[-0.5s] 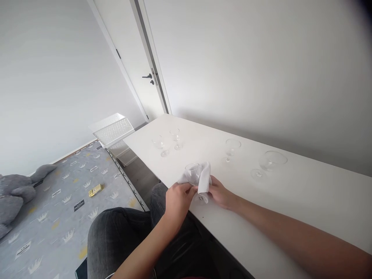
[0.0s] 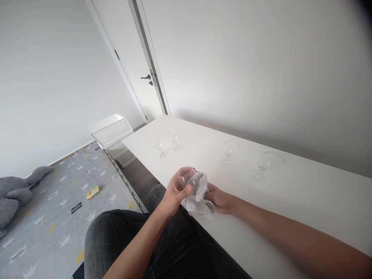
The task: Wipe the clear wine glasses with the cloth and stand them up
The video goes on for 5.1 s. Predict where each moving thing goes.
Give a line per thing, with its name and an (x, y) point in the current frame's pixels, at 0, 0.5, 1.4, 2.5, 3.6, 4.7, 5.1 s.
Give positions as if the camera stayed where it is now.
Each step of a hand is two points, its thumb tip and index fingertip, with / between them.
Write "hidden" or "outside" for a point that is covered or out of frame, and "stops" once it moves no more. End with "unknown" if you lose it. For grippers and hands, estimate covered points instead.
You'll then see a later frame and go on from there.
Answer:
light grey cloth: (198, 197) (196, 206) (206, 178) (205, 231) (197, 206) (193, 177) (194, 185)
clear wine glass with dark rim: (194, 186) (186, 184) (200, 197) (225, 170) (264, 185) stops
clear wine glass: (160, 146) (160, 146) (160, 146) (160, 146) (160, 146) (164, 164) (174, 179)
left hand: (196, 185)/(193, 171) (196, 184)/(191, 175) (212, 209)/(207, 188) (244, 184)/(236, 165) (182, 150)/(182, 155) (168, 170)/(165, 162) (174, 188)/(173, 173)
right hand: (194, 197)/(192, 199) (194, 196)/(191, 196) (200, 177)/(198, 184) (210, 249)/(203, 241) (203, 188)/(194, 202) (196, 175)/(198, 161) (195, 177)/(196, 166)

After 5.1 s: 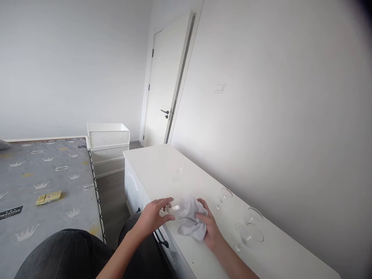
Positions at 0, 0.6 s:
light grey cloth: (192, 219) (196, 213)
clear wine glass: (174, 207) (182, 213)

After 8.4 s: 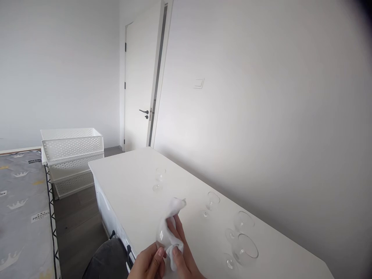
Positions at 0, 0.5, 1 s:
light grey cloth: (173, 231) (172, 243) (173, 253)
clear wine glass: (166, 236) (172, 247) (165, 257)
right hand: (175, 246)/(164, 231) (184, 224)/(164, 227) (178, 231)/(166, 238)

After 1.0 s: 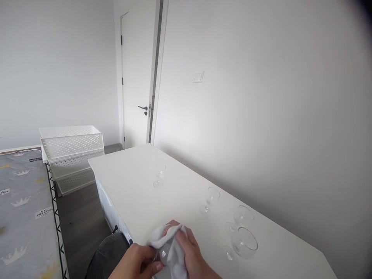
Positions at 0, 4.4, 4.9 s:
clear wine glass with dark rim: (242, 244) (242, 244) (239, 232)
clear wine glass: (166, 251) (206, 203) (206, 203)
left hand: (166, 262)/outside (233, 278)/(229, 239) (238, 251)/(237, 235)

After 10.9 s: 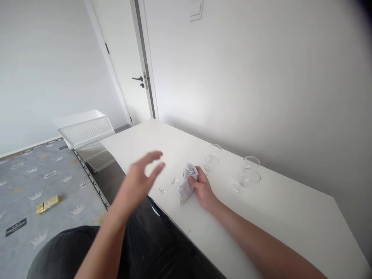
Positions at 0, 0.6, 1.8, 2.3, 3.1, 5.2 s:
light grey cloth: (188, 183) (178, 189) (177, 183) (187, 178) (191, 177) hidden
clear wine glass: (174, 184) (171, 184) (180, 181) (185, 179) (186, 181) (198, 185)
right hand: (188, 176)/(191, 169) (181, 189)/(179, 172) (187, 179)/(176, 183) (182, 190)/(181, 176) (180, 190)/(179, 177) unknown

